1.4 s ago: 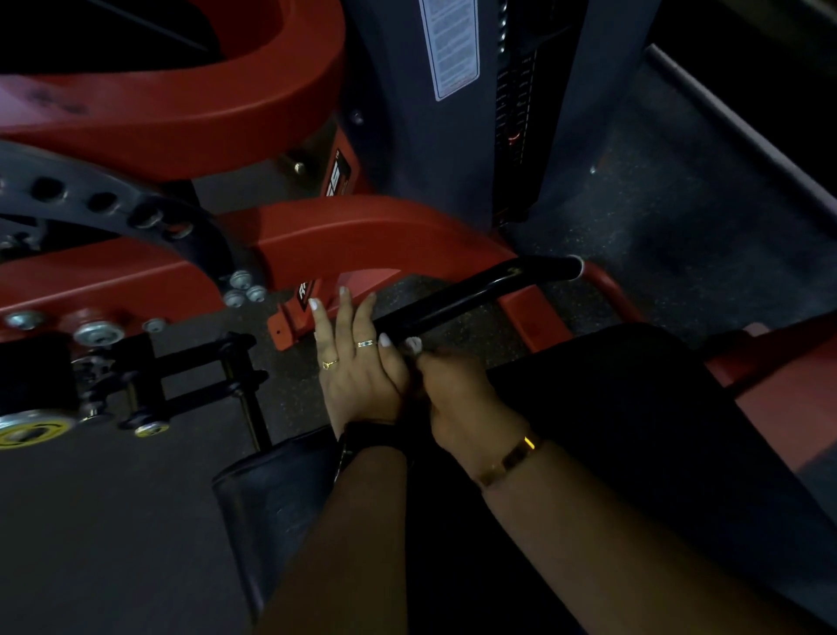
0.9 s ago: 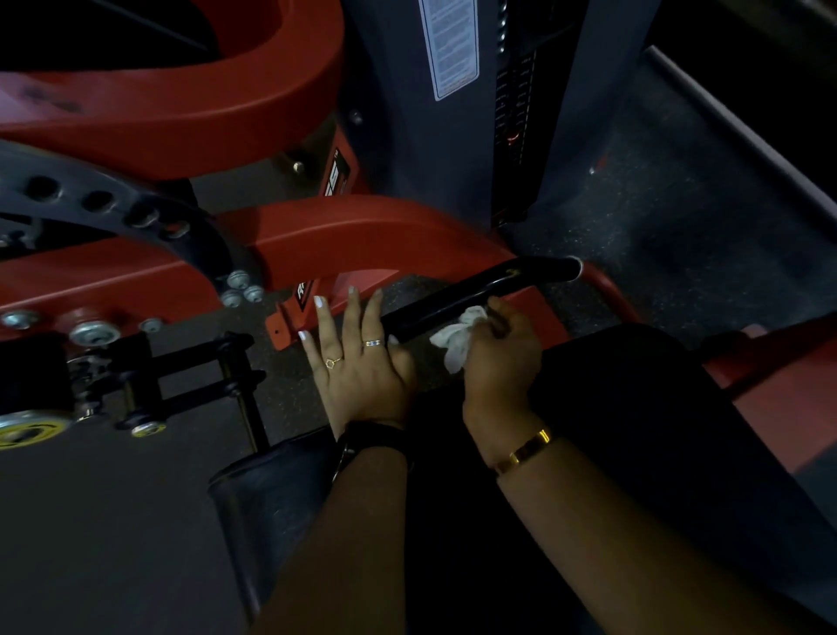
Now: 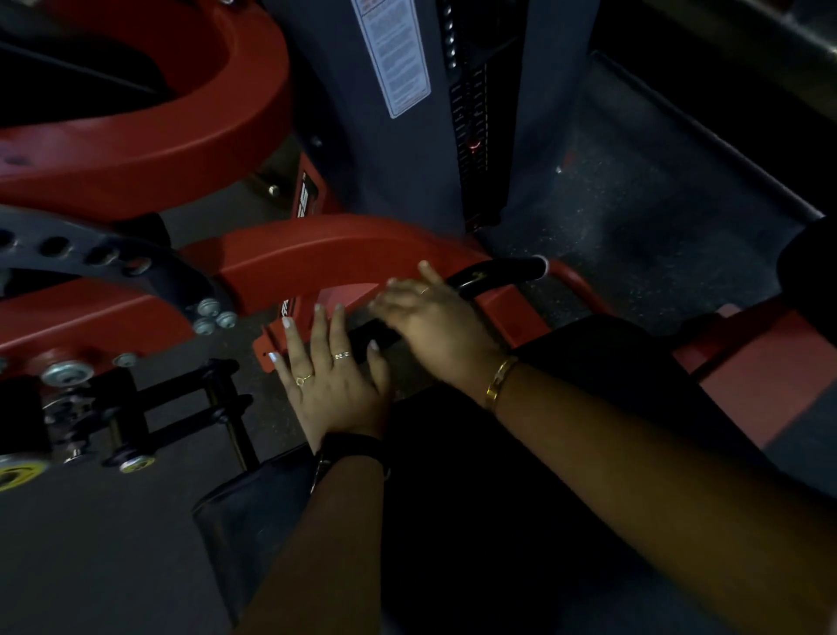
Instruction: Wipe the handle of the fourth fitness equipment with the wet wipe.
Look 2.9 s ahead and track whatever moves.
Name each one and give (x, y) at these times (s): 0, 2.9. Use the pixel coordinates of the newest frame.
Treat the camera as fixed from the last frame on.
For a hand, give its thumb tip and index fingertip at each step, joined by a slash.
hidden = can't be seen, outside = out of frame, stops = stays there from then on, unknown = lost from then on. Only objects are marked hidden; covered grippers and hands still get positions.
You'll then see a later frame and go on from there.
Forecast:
left hand: (367, 342)/(329, 306) (464, 338)/(431, 281)
right hand: (407, 312)/(387, 302) (520, 284)/(516, 271)

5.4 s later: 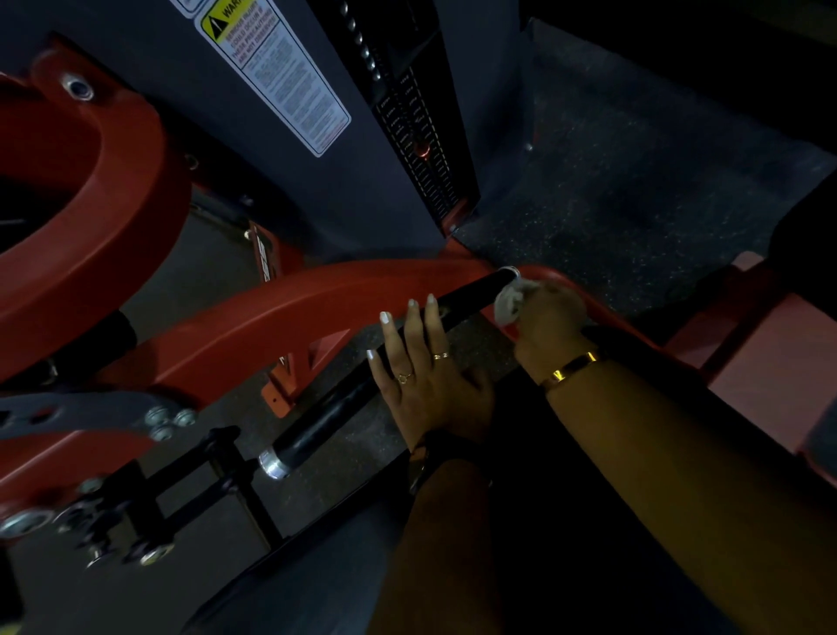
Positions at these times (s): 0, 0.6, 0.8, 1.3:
white wet wipe: (511, 300) (455, 284) (450, 288) (479, 273)
right hand: (525, 274)/(524, 266) (474, 285)/(459, 277) (454, 293)/(433, 284) (505, 276)/(484, 265)

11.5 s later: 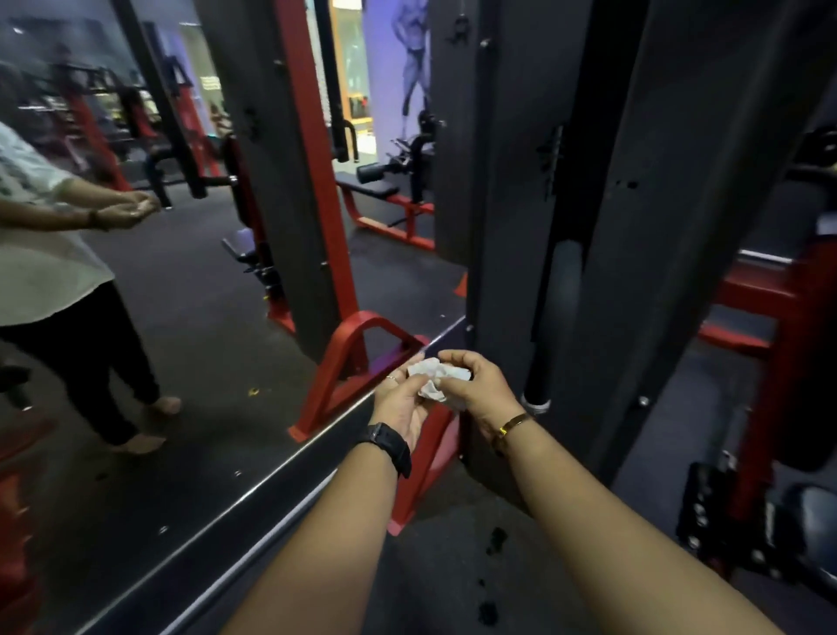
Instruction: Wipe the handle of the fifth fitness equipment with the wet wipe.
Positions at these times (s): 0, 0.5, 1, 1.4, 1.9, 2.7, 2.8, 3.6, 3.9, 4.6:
white wet wipe: (437, 377) (539, 319) (565, 243) (576, 242) (573, 242) (588, 277) (604, 270) (573, 267) (579, 256) (583, 257)
left hand: (430, 378)/(428, 359) (486, 328)/(508, 324) (513, 256)/(556, 277) (507, 257)/(564, 278) (519, 256)/(567, 276) (512, 255)/(570, 278) (513, 253)/(565, 276) (544, 245)/(568, 256) (578, 263)/(576, 244) (588, 262)/(630, 246)

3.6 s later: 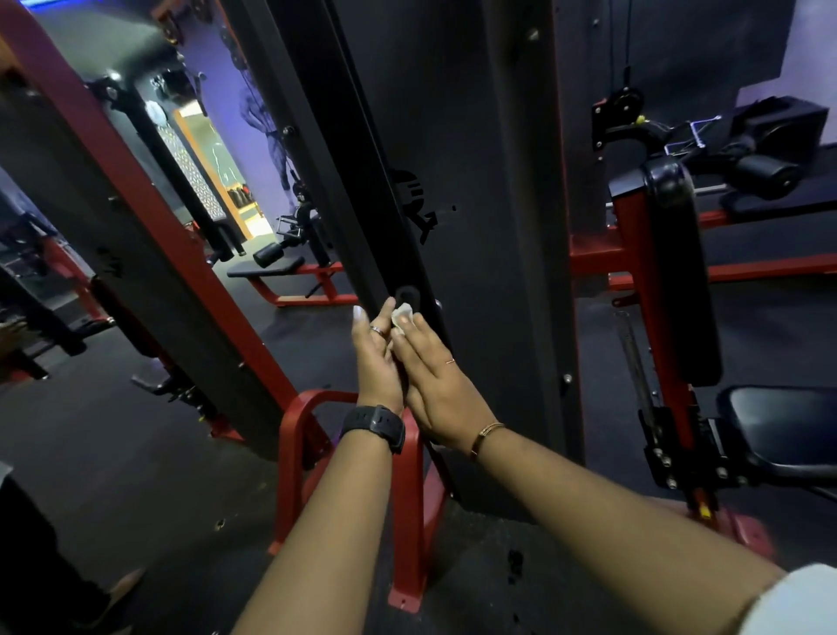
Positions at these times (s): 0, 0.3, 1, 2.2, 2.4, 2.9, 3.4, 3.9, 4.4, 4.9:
white wet wipe: (402, 316) (406, 301) (410, 301) (415, 333) (407, 349) (408, 383) (421, 403) (428, 422) (422, 429) (425, 442)
left hand: (365, 308)/(403, 302) (400, 313)/(405, 289) (416, 304)/(450, 274) (436, 299)/(440, 265) (434, 298)/(438, 266) (433, 298)/(436, 267) (433, 298)/(445, 272) (437, 311)/(453, 291) (434, 310)/(447, 290) (432, 309)/(443, 291)
right hand: (409, 369)/(401, 328) (418, 366)/(404, 320) (414, 338)/(408, 298) (434, 355)/(423, 326) (441, 385)/(422, 351) (439, 404)/(417, 386) (449, 422)/(425, 403) (450, 430)/(433, 417) (443, 442)/(425, 421) (446, 454)/(427, 431)

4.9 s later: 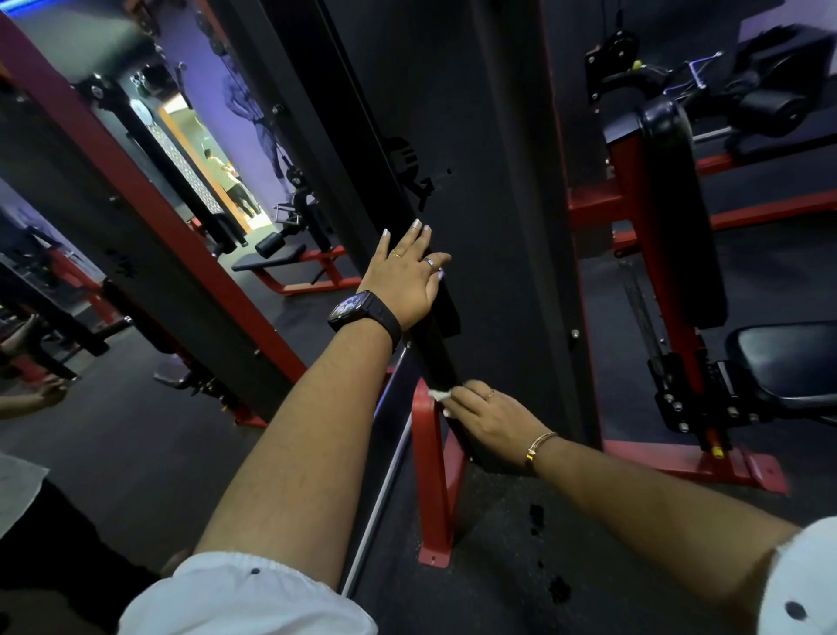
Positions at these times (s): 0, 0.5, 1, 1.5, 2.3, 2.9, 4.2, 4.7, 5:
white wet wipe: (439, 395) (449, 369) (448, 387) (435, 392) (433, 356) (448, 406) (395, 285) (389, 264) (404, 264)
left hand: (435, 268)/(445, 251) (435, 269)/(442, 250) (434, 267)/(441, 251) (435, 268)/(444, 256) (441, 268)/(448, 259) (437, 277)/(448, 257) (386, 280)/(410, 239) (395, 259)/(411, 214) (398, 252)/(408, 206)
right hand: (461, 405)/(440, 385) (470, 380)/(459, 357) (463, 391)/(449, 374) (459, 409)/(440, 390) (456, 377)/(440, 358) (466, 372)/(438, 382) (404, 304)/(407, 279) (391, 267)/(400, 260) (403, 274)/(413, 267)

